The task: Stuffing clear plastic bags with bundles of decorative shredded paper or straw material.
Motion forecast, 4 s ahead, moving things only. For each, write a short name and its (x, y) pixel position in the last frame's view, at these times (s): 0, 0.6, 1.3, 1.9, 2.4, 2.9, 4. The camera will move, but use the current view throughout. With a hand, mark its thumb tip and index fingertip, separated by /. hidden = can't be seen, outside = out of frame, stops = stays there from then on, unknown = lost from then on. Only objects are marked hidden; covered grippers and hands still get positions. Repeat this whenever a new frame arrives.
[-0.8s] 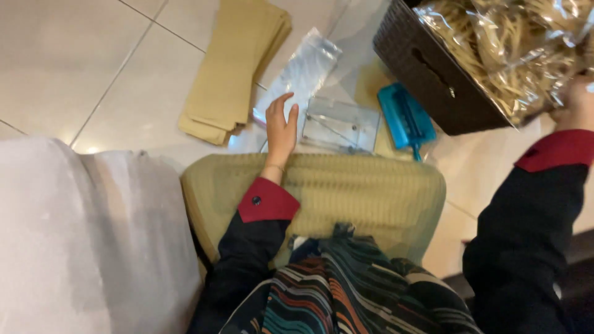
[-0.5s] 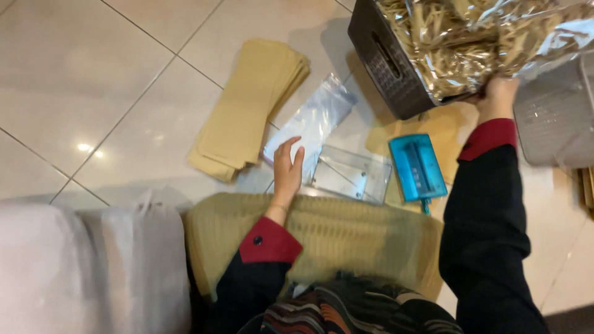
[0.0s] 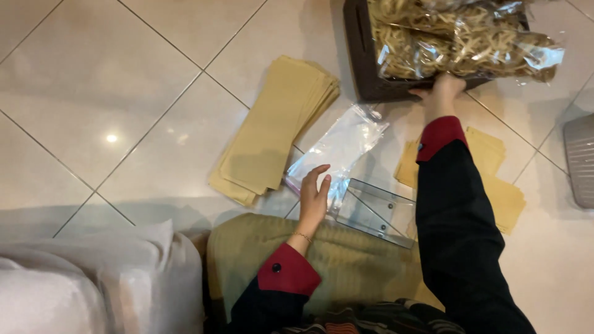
dark brown woven basket: (432, 48) (368, 23) (356, 39) stops
clear bag of shredded paper: (497, 48) (423, 5) outside hidden hidden hidden hidden
left hand: (327, 176)/(329, 167) (329, 176)/(333, 166) (333, 180)/(338, 171) (348, 199)/(337, 181) (358, 315)/(350, 278) outside outside
right hand: (454, 77)/(445, 68) (377, 39)/(393, 34) (432, 3)/outside (487, 213)/(487, 211) (413, 301)/(414, 290) outside (420, 216)/(470, 186)

